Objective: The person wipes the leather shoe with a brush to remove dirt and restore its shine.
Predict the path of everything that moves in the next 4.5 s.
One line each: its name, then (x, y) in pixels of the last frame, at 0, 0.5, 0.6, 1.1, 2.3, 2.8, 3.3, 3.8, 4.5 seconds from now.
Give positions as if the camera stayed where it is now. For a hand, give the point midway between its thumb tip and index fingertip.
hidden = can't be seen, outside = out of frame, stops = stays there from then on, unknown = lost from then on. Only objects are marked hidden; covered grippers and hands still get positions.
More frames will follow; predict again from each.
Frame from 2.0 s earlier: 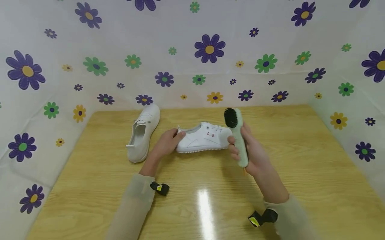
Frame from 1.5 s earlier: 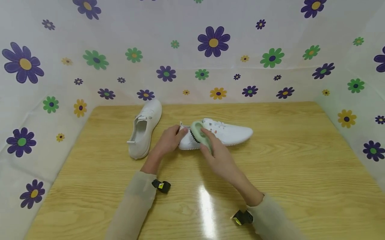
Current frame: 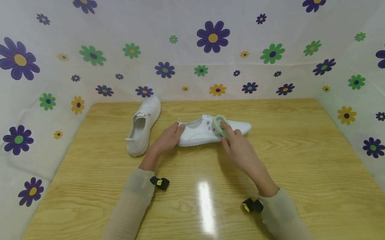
pale green shoe brush: (226, 135) (227, 132) (228, 131) (225, 131) (209, 144) (221, 141) (214, 144) (222, 141) (212, 145)
left hand: (177, 123) (178, 125) (181, 128) (184, 133) (191, 138) (190, 138) (191, 138) (189, 137) (192, 138)
right hand: (214, 130) (215, 127) (215, 127) (212, 127) (197, 139) (209, 136) (203, 139) (209, 137) (203, 141)

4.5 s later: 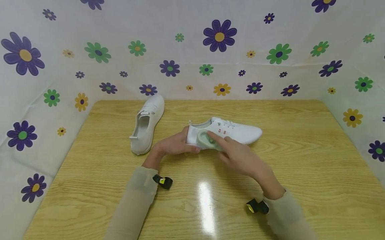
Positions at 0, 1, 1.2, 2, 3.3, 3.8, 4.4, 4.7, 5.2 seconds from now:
pale green shoe brush: (217, 145) (232, 140) (243, 138) (253, 138) (244, 137) (262, 135) (233, 136) (250, 137) (232, 133)
left hand: (196, 138) (189, 130) (189, 130) (189, 132) stops
right hand: (207, 140) (220, 137) (230, 133) (242, 131) (234, 129) (249, 127) (225, 130) (238, 131) (223, 128)

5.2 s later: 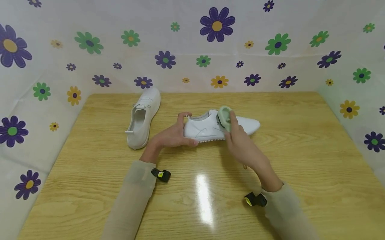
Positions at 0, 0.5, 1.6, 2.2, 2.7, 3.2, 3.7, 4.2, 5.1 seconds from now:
white leather shoe: (218, 127) (218, 127) (220, 126) (219, 127) (220, 129) (220, 128) (221, 129) (220, 129) (223, 133)
pale green shoe brush: (230, 127) (235, 125) (210, 139) (255, 134) (251, 128) (263, 127) (263, 131) (248, 130) (257, 131)
right hand: (220, 121) (224, 120) (202, 136) (241, 129) (240, 120) (250, 119) (251, 122) (238, 121) (245, 123)

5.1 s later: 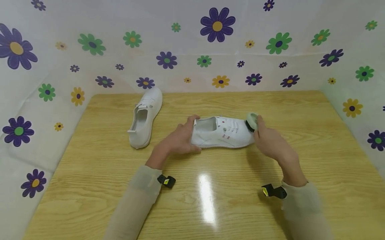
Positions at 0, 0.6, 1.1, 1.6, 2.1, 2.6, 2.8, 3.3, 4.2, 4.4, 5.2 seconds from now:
pale green shoe brush: (258, 130) (260, 130) (260, 133) (248, 128) (262, 129) (268, 129) (257, 128) (265, 128) (258, 129) (262, 129) (259, 139)
right hand: (246, 123) (248, 124) (247, 125) (238, 120) (249, 121) (251, 121) (245, 121) (251, 119) (245, 121) (247, 122) (249, 140)

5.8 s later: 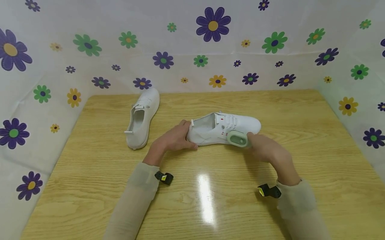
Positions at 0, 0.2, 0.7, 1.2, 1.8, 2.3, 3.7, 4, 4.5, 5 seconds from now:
pale green shoe brush: (249, 142) (256, 142) (230, 145) (257, 139) (248, 139) (268, 135) (274, 129) (273, 125) (272, 122) (271, 120)
left hand: (190, 135) (189, 135) (190, 135) (190, 135) (189, 134) (189, 132) (189, 128) stops
right hand: (240, 145) (246, 147) (223, 142) (245, 142) (239, 142) (256, 138) (259, 132) (257, 128) (253, 121) (253, 117)

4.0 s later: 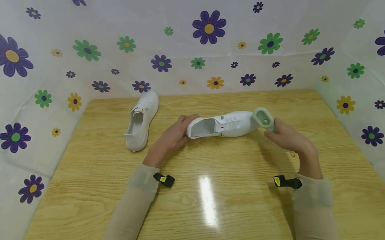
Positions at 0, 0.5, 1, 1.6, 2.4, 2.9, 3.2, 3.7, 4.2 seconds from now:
white leather shoe: (223, 125) (224, 126) (223, 126) (224, 127) (227, 130) stops
pale green shoe brush: (270, 125) (270, 122) (268, 120) (270, 117) (275, 118) (277, 118) (279, 115) (239, 126) (213, 138)
right hand: (255, 128) (251, 121) (250, 117) (253, 112) (256, 114) (259, 115) (258, 114) (227, 120) (202, 132)

